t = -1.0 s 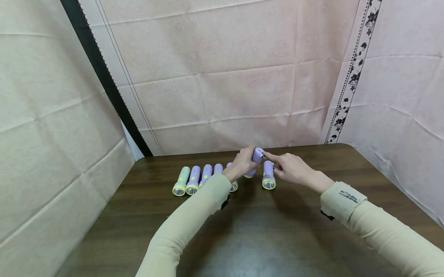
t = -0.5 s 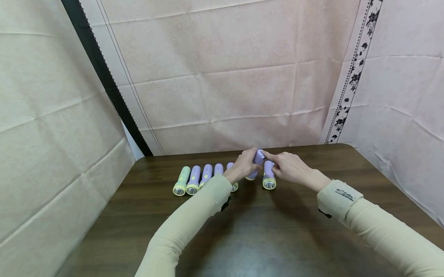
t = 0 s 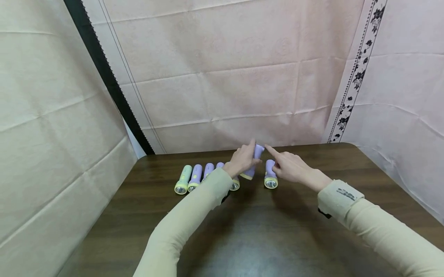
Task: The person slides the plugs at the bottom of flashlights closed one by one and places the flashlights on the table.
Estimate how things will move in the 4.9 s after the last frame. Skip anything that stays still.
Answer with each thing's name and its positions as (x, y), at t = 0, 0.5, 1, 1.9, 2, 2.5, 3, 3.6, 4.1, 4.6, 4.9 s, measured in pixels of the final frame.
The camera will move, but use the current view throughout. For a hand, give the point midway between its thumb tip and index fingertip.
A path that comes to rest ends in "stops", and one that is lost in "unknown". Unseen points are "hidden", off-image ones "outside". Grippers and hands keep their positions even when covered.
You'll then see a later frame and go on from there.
purple flashlight with yellow rim: (253, 162) (247, 173) (247, 175) (239, 177) stops
purple flashlight with yellow rim: (271, 175) (271, 175) (271, 175) (271, 175) (270, 175) (265, 165) (261, 160) (260, 162) (262, 163) (264, 163) (263, 160)
left hand: (257, 155) (250, 161) (249, 167) (271, 165) (270, 165) (267, 161) (262, 157) (262, 157) (266, 159) (268, 159) (267, 152)
right hand: (269, 156) (269, 158) (271, 160) (281, 157) (282, 157) (282, 153) (279, 156) (274, 158) (274, 159) (273, 156) (274, 151)

